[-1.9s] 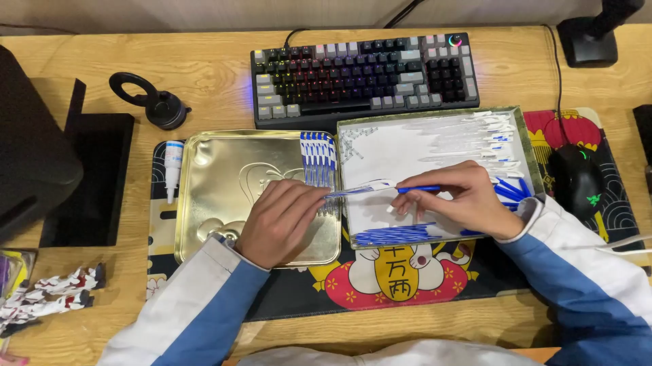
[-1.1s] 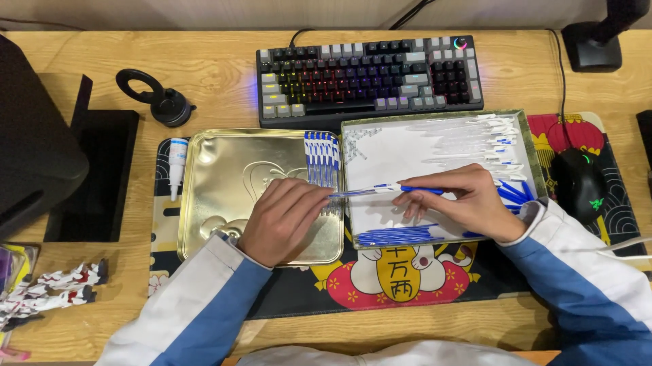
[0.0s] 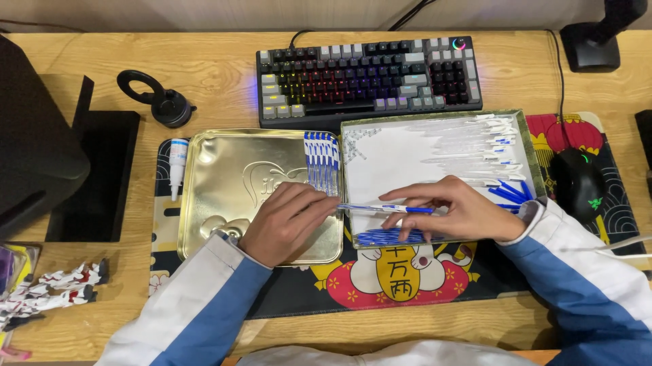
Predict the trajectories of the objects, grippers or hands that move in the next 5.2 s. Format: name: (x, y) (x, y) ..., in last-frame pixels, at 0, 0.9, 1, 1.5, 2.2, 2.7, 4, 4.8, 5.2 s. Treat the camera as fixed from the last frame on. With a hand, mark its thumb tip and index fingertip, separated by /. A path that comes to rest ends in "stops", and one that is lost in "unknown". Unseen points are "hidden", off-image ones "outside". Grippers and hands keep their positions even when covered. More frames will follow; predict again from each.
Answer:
clear pen barrel with white clip: (365, 208) (370, 216) (374, 223) (373, 218) (281, 162) (297, 175) (305, 176) (304, 169) (304, 169)
blue pen plunger: (418, 210) (407, 221) (420, 231) (414, 221) (277, 127) (303, 140) hidden hidden hidden
clear pen barrel with white clip: hidden hidden hidden hidden hidden hidden hidden (467, 164) (433, 180)
left hand: (330, 211)/(339, 203) (333, 214)/(345, 205) (336, 216)/(347, 207) (336, 216)/(347, 207) (287, 182)/(281, 157) (298, 196)/(291, 161) (307, 187)/(306, 159) stops
right hand: (405, 223)/(380, 199) (400, 229)/(383, 213) (394, 237)/(374, 219) (394, 224)/(377, 212) (410, 192)/(391, 188) (405, 197)/(386, 196) (458, 170)/(460, 154) (456, 162)/(462, 156) (413, 185)/(406, 172)

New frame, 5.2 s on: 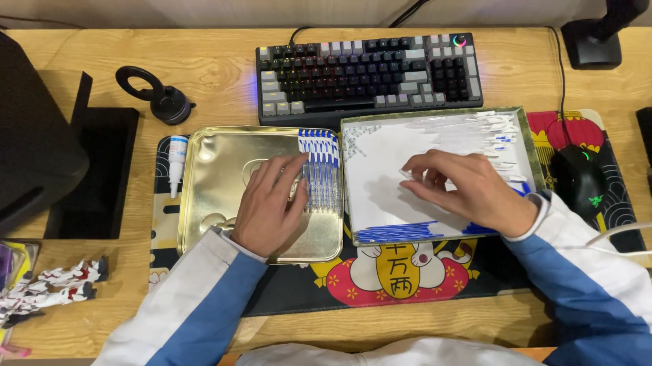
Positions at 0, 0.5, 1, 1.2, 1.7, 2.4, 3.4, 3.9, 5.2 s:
clear pen barrel with white clip: (433, 179) (376, 208) (382, 214) (381, 215) (379, 212) (371, 203) (371, 202) (370, 201) (362, 191)
left hand: (304, 183)/(308, 156) (315, 195)/(328, 173) (335, 219)/(350, 203) (343, 221)/(351, 201) (331, 214)/(344, 202) (329, 208)/(342, 193) (330, 206)/(343, 194) (329, 206)/(342, 194) (317, 202)/(337, 187)
right hand: (414, 184)/(406, 170) (374, 213)/(348, 194) (370, 219)/(351, 211) (387, 217)/(358, 196) (389, 227)/(350, 196) (361, 211)/(345, 177) (373, 204)/(364, 193) (389, 196)/(386, 186) (387, 215)/(377, 203)

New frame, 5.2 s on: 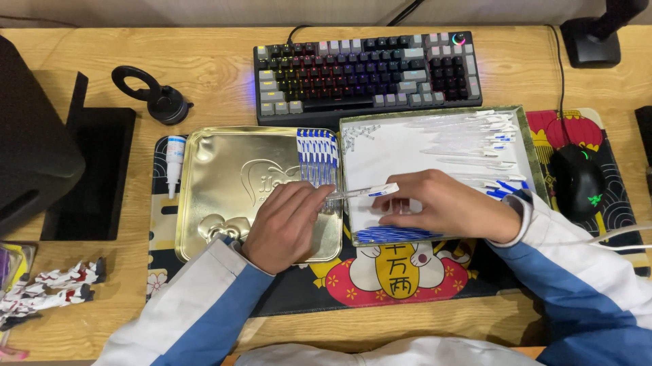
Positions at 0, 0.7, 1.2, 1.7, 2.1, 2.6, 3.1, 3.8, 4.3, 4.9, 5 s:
thin blue ink refill: hidden hidden (395, 224) (458, 182) (460, 171) (398, 197) (350, 201) (352, 197) (352, 195) hidden hidden
blue pen plunger: hidden hidden hidden hidden hidden hidden hidden (485, 212) (432, 197) (417, 189) (421, 187)
right hand: (384, 217)/(374, 205) (378, 233)/(377, 227) (391, 234)/(369, 223) (435, 194)/(413, 194) (435, 179)/(414, 188) (404, 210)/(374, 169) (480, 215)/(466, 200) (490, 222)/(490, 219) (431, 201)/(423, 199) (414, 192)/(405, 190) (417, 189)/(411, 187)

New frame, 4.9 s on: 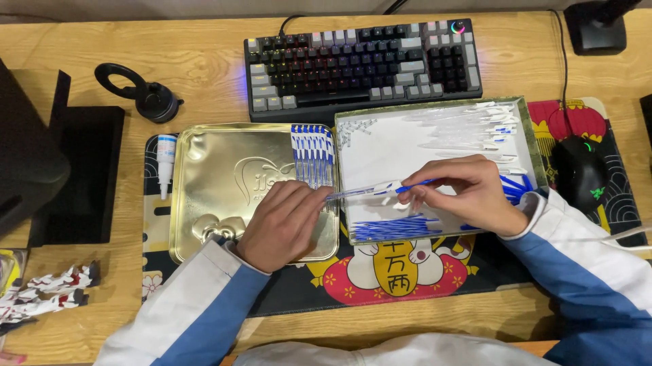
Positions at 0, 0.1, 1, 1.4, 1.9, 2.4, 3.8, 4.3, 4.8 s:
clear pen barrel with white clip: (361, 191) (362, 192) (364, 195) (363, 195) (364, 194) (363, 192) (371, 210) (369, 216) (384, 218)
blue pen plunger: (416, 186) (420, 184) (426, 180) (425, 182) (428, 176) (423, 178) (417, 210) (419, 213) (421, 216)
left hand: (319, 207)/(333, 191) (319, 207)/(333, 191) (318, 208)/(335, 193) (318, 207)/(335, 192) (319, 206)/(335, 192) (314, 207)/(332, 193) (320, 215)/(342, 199) (330, 217)/(348, 206) (341, 222)/(355, 208)
right hand: (413, 190)/(404, 187) (416, 186)/(410, 184) (417, 184)/(414, 181) (417, 186)/(411, 184) (422, 181)/(416, 177) (421, 180)/(414, 175) (426, 210)/(391, 210) (412, 227)/(400, 225) (388, 225)/(376, 218)

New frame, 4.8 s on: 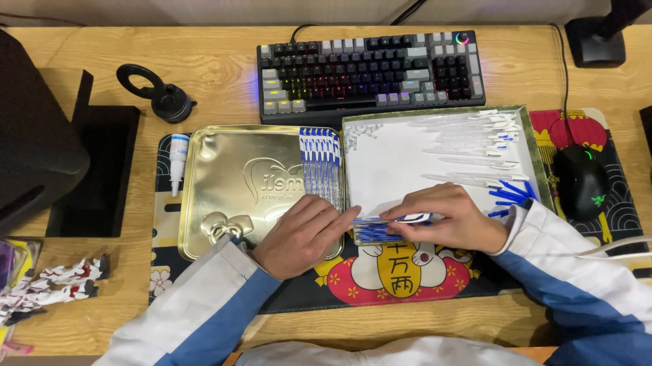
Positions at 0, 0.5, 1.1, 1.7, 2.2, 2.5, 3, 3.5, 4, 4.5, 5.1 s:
clear pen barrel with white clip: (389, 220) (388, 220) (390, 218) (387, 220) (385, 230) (349, 198) (289, 170) (299, 171) (301, 171) stops
blue pen plunger: (425, 217) (427, 220) (429, 218) (430, 217) (422, 227) (374, 166) (289, 137) (300, 143) (299, 137) hidden hidden
left hand: (347, 224)/(361, 210) (343, 222)/(358, 206) (345, 224)/(358, 208) (346, 225)/(360, 211) (353, 236)/(366, 212) (341, 221)/(351, 191) (295, 185)/(283, 155) (304, 187)/(293, 162) (302, 187)/(295, 163) (304, 188)/(294, 157) (306, 184)/(294, 149)
right hand: (392, 227)/(381, 220) (436, 226)/(377, 217) (393, 230)/(377, 219) (392, 224)/(374, 219) (386, 242)/(362, 230) (401, 198)/(374, 176) (396, 199)/(369, 174) (393, 196)/(369, 183) (397, 192)/(382, 190) (442, 155)/(445, 147) (449, 159)/(459, 150)

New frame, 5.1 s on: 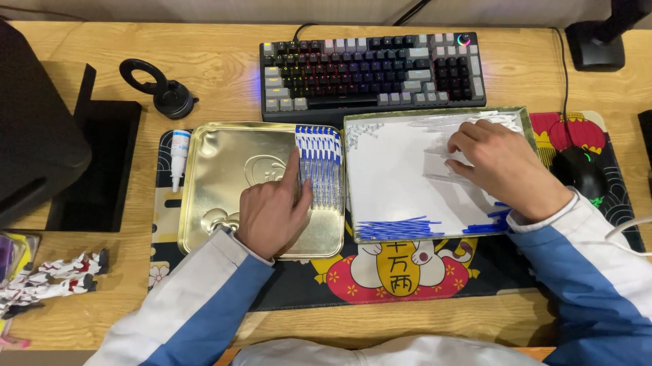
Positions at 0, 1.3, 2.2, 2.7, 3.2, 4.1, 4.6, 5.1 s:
clear pen barrel with white clip: (464, 159) (422, 184) (379, 215) (370, 197) (367, 186) (370, 188) (361, 186) (357, 190)
left hand: (307, 183)/(295, 148) (304, 197)/(323, 177) (338, 212)/(345, 201) (333, 206)/(341, 192) (330, 195)/(340, 180) (333, 189)/(338, 175) (331, 187)/(336, 176) (328, 201)/(331, 185)
right hand: (449, 160)/(459, 152) (420, 202)/(402, 159) (376, 219)/(353, 217) (382, 180)/(368, 151) (387, 175)/(375, 150) (395, 146)/(390, 139) (393, 145)/(390, 138) (374, 167)/(369, 159)

